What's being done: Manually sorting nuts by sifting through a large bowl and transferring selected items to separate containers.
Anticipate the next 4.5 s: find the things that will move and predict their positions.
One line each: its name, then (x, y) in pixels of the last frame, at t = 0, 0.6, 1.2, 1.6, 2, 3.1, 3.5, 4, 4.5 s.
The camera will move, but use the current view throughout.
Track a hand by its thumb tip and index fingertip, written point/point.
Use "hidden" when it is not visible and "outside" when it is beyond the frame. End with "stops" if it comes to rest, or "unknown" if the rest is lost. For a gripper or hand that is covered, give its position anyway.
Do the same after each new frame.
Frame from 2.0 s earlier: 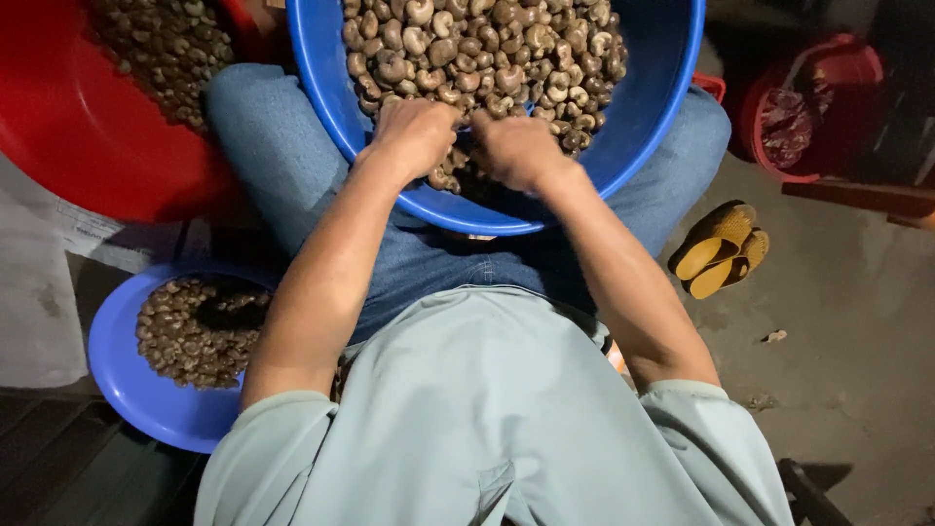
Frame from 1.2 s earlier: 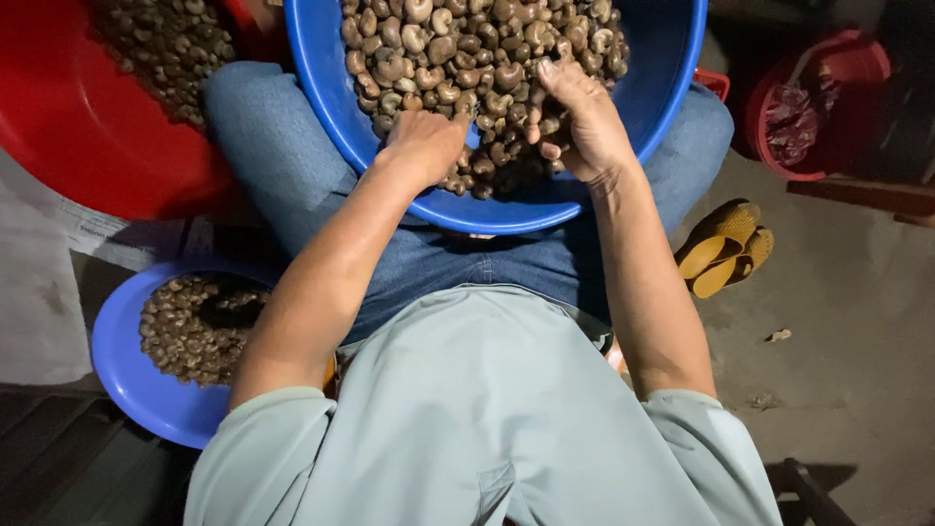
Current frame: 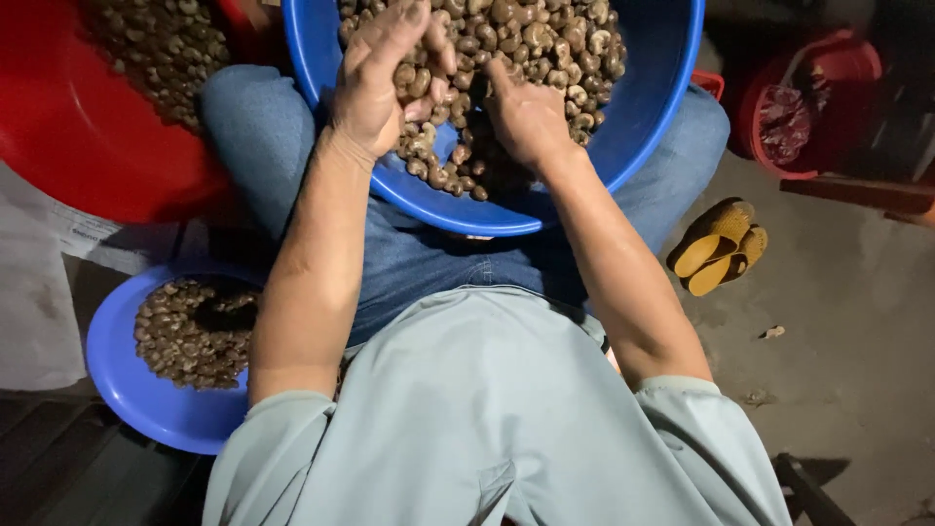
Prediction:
handful of cashew nuts: hidden hidden (574, 86) (562, 105) (573, 106) (611, 112) (589, 107) (518, 122) hidden
left hand: (414, 14)/(439, 47) (434, 106)/(443, 81) (427, 120)/(438, 91) (436, 122)/(448, 123) (439, 105)/(440, 107) (454, 128)/(476, 117) (462, 149)/(472, 145) (478, 136)/(466, 124) (477, 71)/(484, 80)
right hand: (500, 98)/(496, 64) (486, 106)/(494, 83) (605, 35)/(564, 45) (552, 63)/(563, 94) (496, 113)/(514, 109) (610, 80)/(587, 73) (602, 51)/(570, 78) (522, 124)/(523, 113) (495, 127)/(517, 107)

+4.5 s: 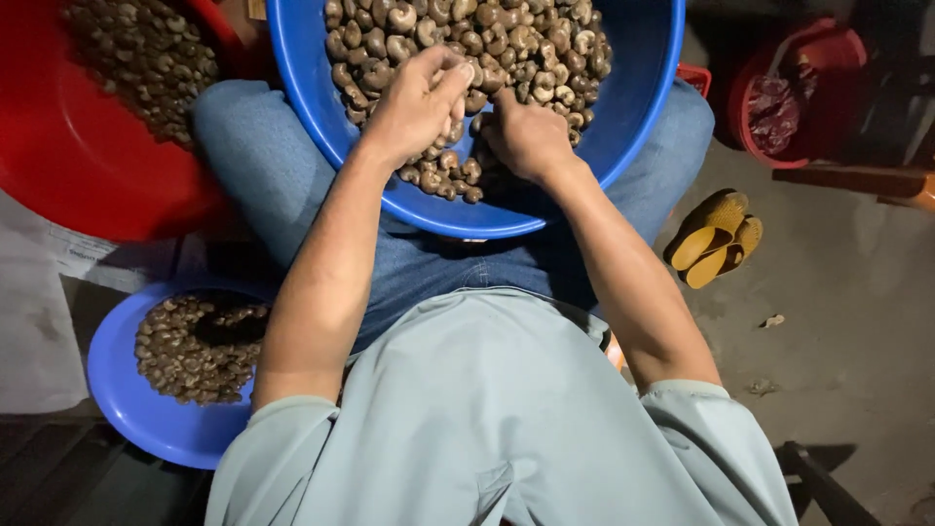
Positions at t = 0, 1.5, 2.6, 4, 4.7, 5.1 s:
handful of cashew nuts: hidden (774, 123) (722, 152) hidden hidden hidden
left hand: (466, 71)/(474, 80) (490, 109)/(498, 109) (472, 178)/(479, 157) (474, 149)/(483, 145) (453, 135)/(472, 121) (495, 112)/(486, 106)
right hand: (487, 126)/(510, 106) (843, 92)/(809, 72) (751, 118)/(741, 108) (609, 120)/(604, 88) (566, 139)/(559, 116) (529, 144)/(521, 100)

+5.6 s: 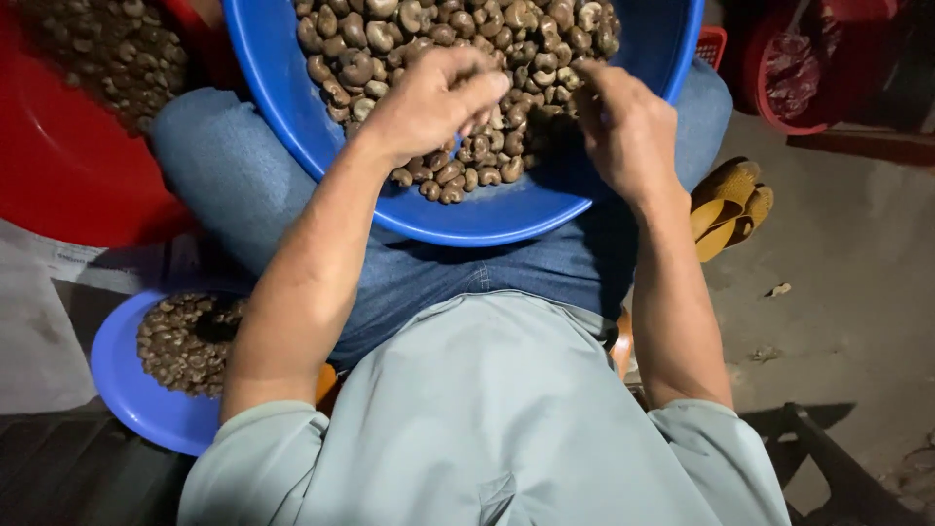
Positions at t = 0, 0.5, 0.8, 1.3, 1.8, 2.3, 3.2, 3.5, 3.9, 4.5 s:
left hand: (501, 84)/(498, 100) (442, 131)/(473, 115) (465, 88)/(463, 93) (460, 128)/(473, 123) (466, 151)/(465, 157) (489, 155)/(491, 158) (476, 119)/(473, 121) (474, 119)/(474, 121) (505, 129)/(515, 108) (502, 123)/(502, 116)
right hand: (586, 99)/(583, 61) (552, 117)/(556, 105) (539, 120)/(524, 96) (538, 116)/(544, 103) (597, 75)/(594, 48) (622, 68)/(627, 40) (535, 136)/(540, 128) (523, 140)/(534, 118) (722, 67)/(688, 32) (564, 119)/(585, 114)

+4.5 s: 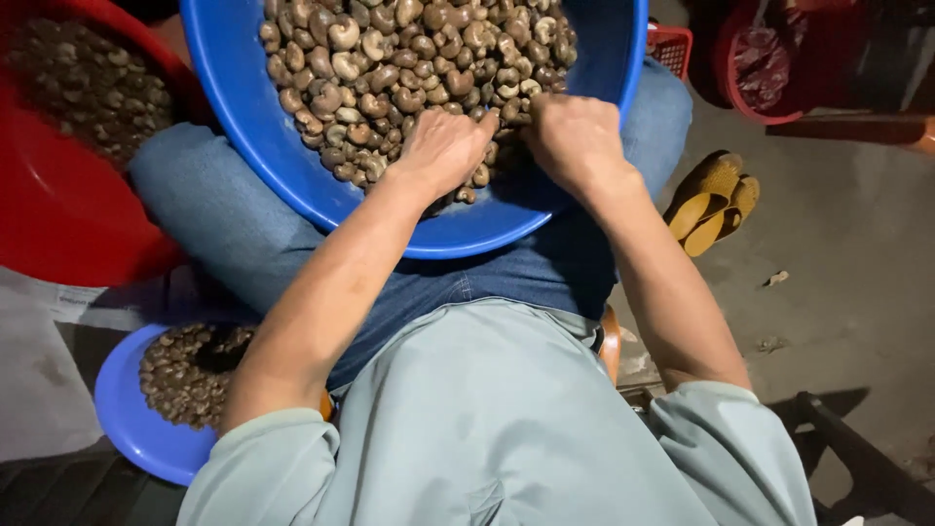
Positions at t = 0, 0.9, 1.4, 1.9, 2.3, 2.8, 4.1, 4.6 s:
handful of cashew nuts: (642, 81) (659, 89) (664, 79) (649, 84) hidden hidden hidden (499, 118)
left hand: (473, 137)/(472, 130) (494, 133)/(498, 146) (536, 131)/(542, 125) (504, 86)/(523, 85) (381, 35)/(407, 24) (417, 83)/(421, 62) outside/(417, 5) (425, 36)/(430, 32)
right hand: (530, 128)/(551, 121) (704, 21)/(667, 54) (711, 28)/(667, 51) (671, 33)/(645, 36) (516, 83)/(519, 93) (451, 91)/(459, 68) (471, 81)/(484, 36) (480, 73)/(482, 89)

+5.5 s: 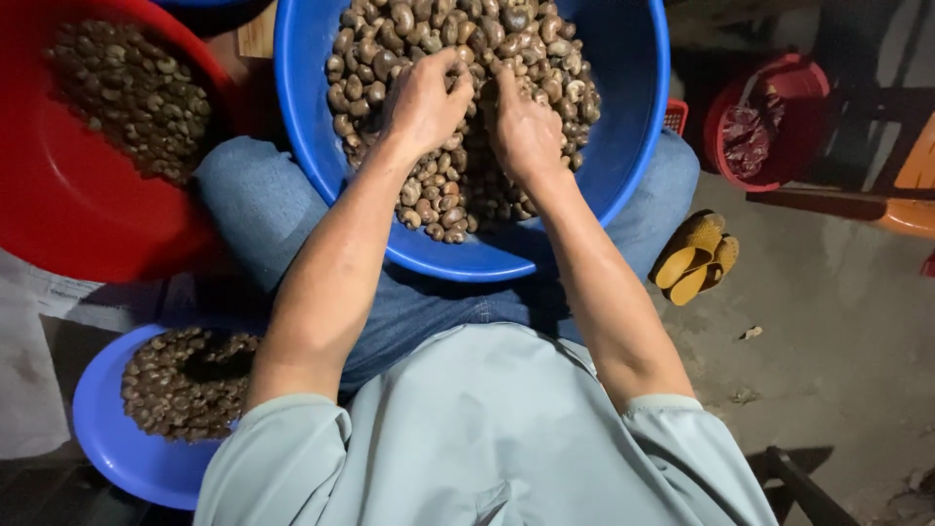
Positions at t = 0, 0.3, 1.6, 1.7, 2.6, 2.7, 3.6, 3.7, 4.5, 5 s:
handful of cashew nuts: hidden hidden hidden hidden (450, 151) (469, 161) (725, 170) (705, 185) hidden hidden
left hand: (461, 79)/(466, 70) (463, 84)/(465, 68) (474, 105)/(473, 98) (473, 106)/(473, 94) (474, 62)/(470, 54) (508, 97)/(508, 94) (455, 130)/(464, 113) (453, 133)/(459, 113) (458, 155)/(455, 143) (447, 161)/(448, 147)
right hand: (494, 101)/(504, 66) (493, 115)/(501, 110) (530, 83)/(544, 94) (533, 77)/(548, 88) (461, 104)/(439, 124) (466, 84)/(432, 108) (771, 149)/(743, 137) (734, 171)/(723, 172) (725, 174)/(724, 164) (519, 168)/(523, 149)

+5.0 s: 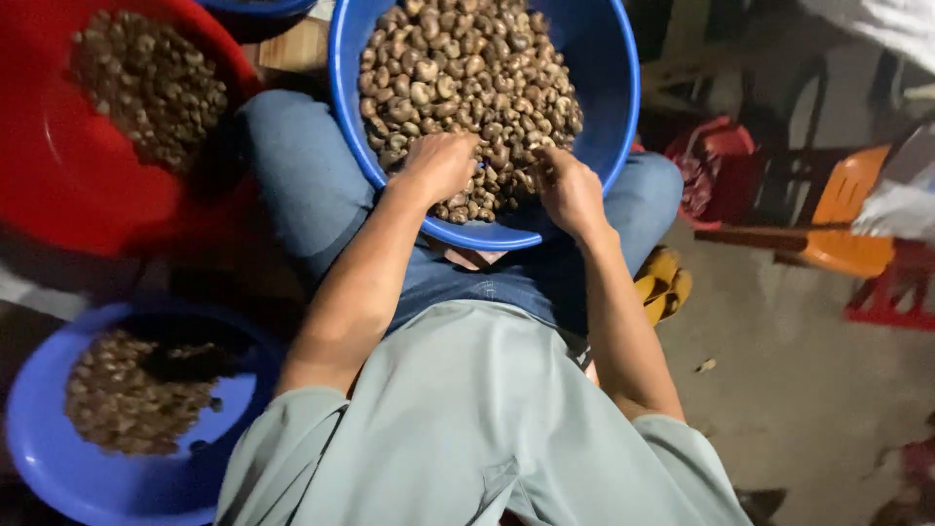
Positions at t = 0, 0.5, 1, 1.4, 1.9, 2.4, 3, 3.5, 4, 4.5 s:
large blue basin of cashew nuts: (484, 102) (484, 102) (484, 102) (531, 103) (526, 101) (485, 125) stops
few cashew nuts: hidden hidden (620, 125) (637, 134) (646, 150) (652, 155) hidden hidden (654, 164) (657, 158)
left hand: (468, 165)/(468, 154) (478, 158)/(478, 150) (479, 154)/(482, 149) (577, 236)/(568, 221) (569, 262)/(571, 232) (544, 176)/(558, 161) (483, 211)/(478, 210) (488, 191)/(491, 192) (543, 187)/(560, 172) (521, 181)/(527, 185)
right hand: (534, 172)/(538, 156) (514, 168)/(525, 155) (618, 127)/(622, 123) (624, 141)/(636, 129) (642, 155)/(649, 149) (655, 159)/(652, 152) (541, 164)/(556, 164) (542, 148)/(552, 153) (680, 136)/(649, 146) (683, 143)/(661, 142)

